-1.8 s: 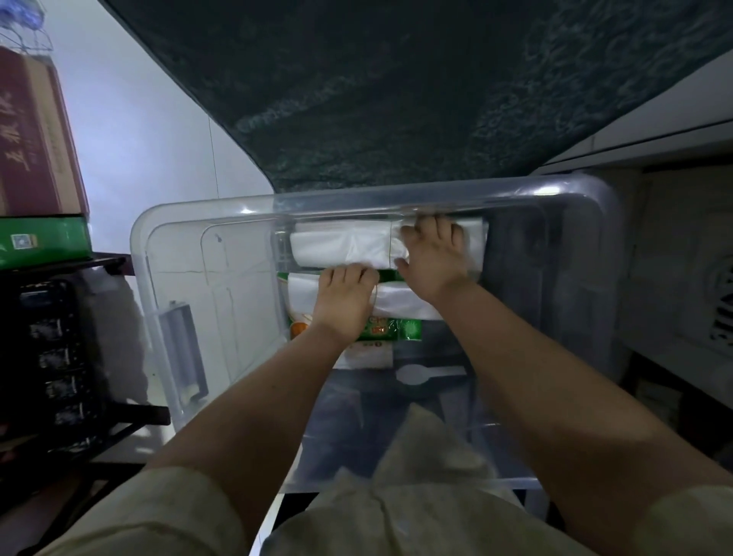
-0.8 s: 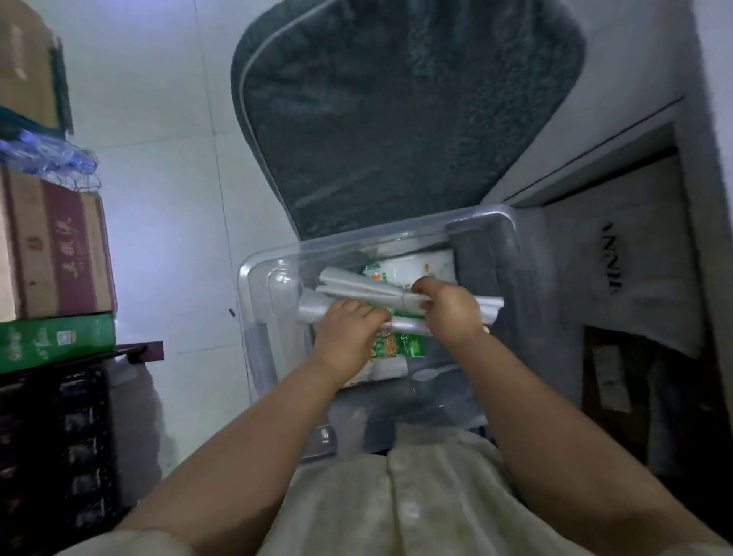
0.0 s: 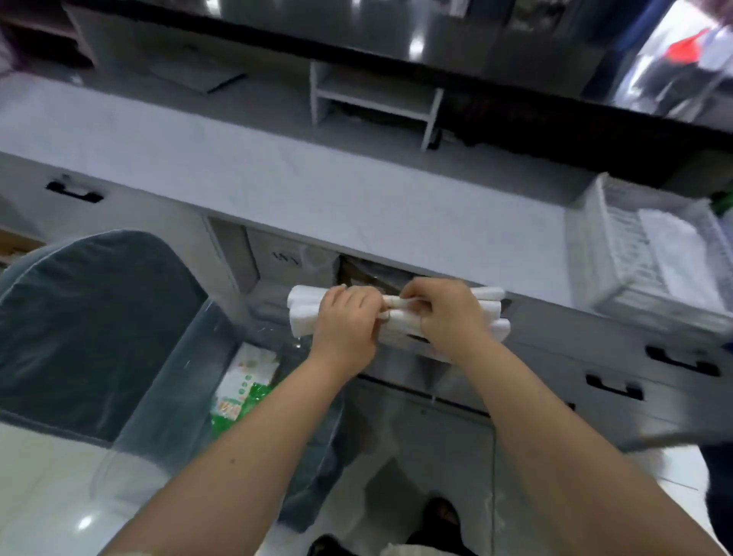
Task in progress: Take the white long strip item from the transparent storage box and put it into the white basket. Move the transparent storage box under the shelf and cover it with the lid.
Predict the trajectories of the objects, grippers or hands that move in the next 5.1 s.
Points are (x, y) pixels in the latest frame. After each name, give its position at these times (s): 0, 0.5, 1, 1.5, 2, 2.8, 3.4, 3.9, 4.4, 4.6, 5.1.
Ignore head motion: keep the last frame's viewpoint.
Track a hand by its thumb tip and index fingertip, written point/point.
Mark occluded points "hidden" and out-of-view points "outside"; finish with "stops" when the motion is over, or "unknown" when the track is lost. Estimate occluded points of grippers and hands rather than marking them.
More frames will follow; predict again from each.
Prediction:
bundle of long white folded plastic bags: (397, 315) (695, 291) outside (639, 236) stops
transparent storage box: (223, 407) (223, 407) (223, 407) (223, 407) (223, 407) (223, 407) (223, 407) (239, 404) (244, 410) (285, 418) outside
left hand: (369, 322)/(374, 307) (651, 286)/(673, 269) outside (645, 196)/(636, 181) (633, 229)/(631, 211) (348, 429)/(335, 408) (205, 451)/(197, 425) (146, 424)/(150, 374) (134, 434)/(165, 401) (183, 421)/(209, 398) outside/(570, 540)
right hand: (418, 309)/(402, 300) (729, 280)/(724, 276) outside (651, 232)/(650, 227) (678, 222)/(679, 202) (406, 393)/(395, 361) (283, 441)/(277, 405) (269, 450)/(304, 424) (271, 511)/(294, 468) outside/(334, 508) outside

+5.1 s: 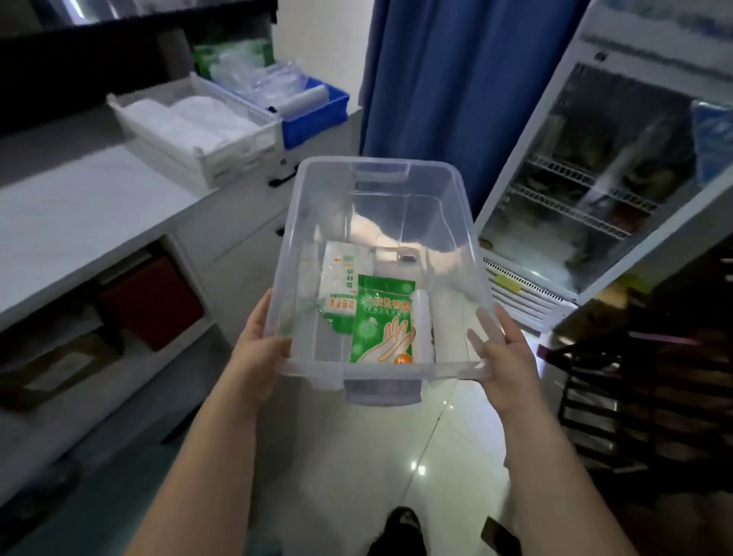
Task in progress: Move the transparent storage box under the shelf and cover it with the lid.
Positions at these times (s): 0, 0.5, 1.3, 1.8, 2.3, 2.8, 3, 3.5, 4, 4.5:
transparent storage box: (381, 281) (434, 191) (384, 58) (318, 41) (259, 16) (178, 9) (137, 6) (55, 0) (24, 10) (43, 26)
left hand: (301, 348)/(289, 293) (403, 186)/(389, 156) (375, 59)/(357, 34) (321, 32)/(308, 12) (267, 13)/outside (193, 2)/outside outside outside outside outside
right hand: (478, 353)/(493, 309) (517, 203)/(529, 179) (443, 46)/(447, 35) (368, 14)/(367, 10) outside outside outside outside outside (46, 1)/(60, 6)

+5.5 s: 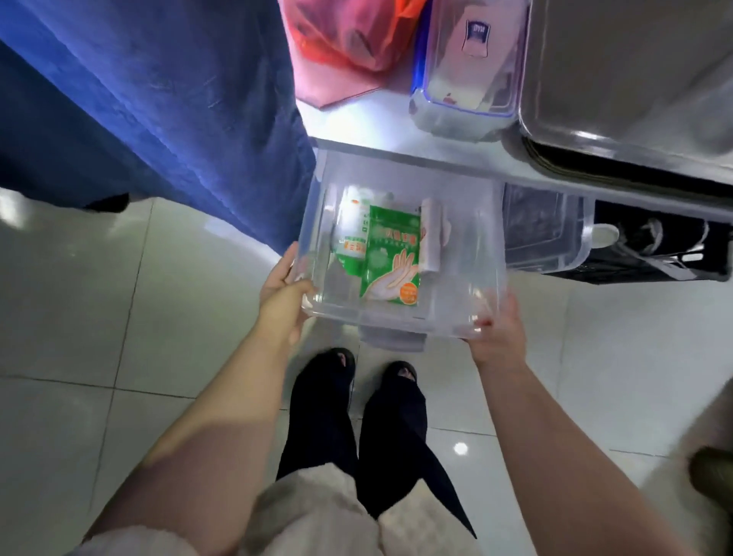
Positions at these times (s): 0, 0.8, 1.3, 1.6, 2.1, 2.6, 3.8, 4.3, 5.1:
transparent storage box: (401, 243) (399, 203) (396, 215) stops
transparent box lid: (533, 227) (533, 227) (533, 227) (533, 226) (470, 218) (475, 232) (424, 234) (398, 217) (396, 209)
left hand: (312, 292)/(298, 249) (335, 261)/(326, 248) (596, 257)/(570, 242) (601, 248)/(555, 221) (521, 254)/(541, 216) (474, 252)/(479, 216) (343, 286)/(343, 247) (325, 255)/(313, 228) (321, 266)/(319, 254)
right hand: (480, 313)/(487, 287) (488, 294)/(487, 290) (542, 319)/(535, 312) (522, 281)/(518, 278) (486, 264)/(477, 259) (502, 296)/(505, 283) (496, 320)/(527, 290) (472, 253)/(492, 232) (470, 270)/(470, 257)

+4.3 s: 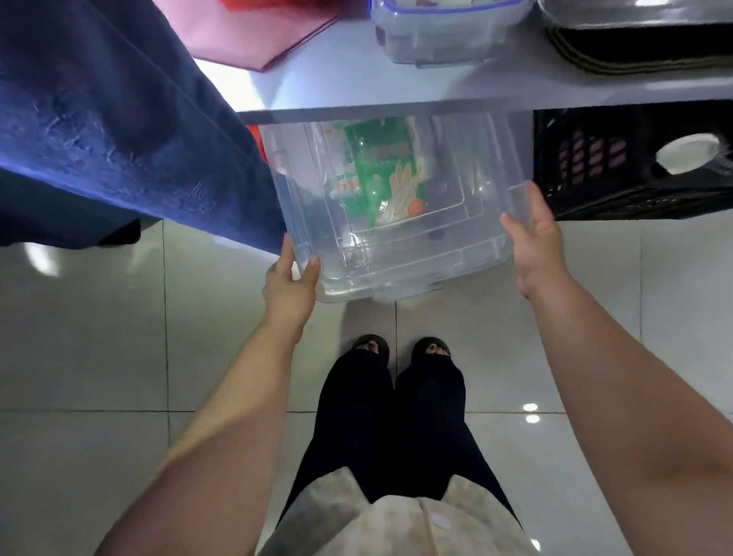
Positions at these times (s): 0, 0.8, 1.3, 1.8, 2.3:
transparent storage box: (384, 189) (394, 187) (391, 154) stops
transparent box lid: (397, 189) (395, 179) (391, 152) stops
left hand: (314, 255)/(295, 226) (316, 268)/(314, 253) (300, 196)/(307, 201) (372, 251)/(382, 202) (383, 227)/(381, 195)
right hand: (501, 216)/(524, 183) (503, 238)/(500, 221) (490, 201)/(483, 207) (411, 249)/(416, 181) (418, 226)/(422, 195)

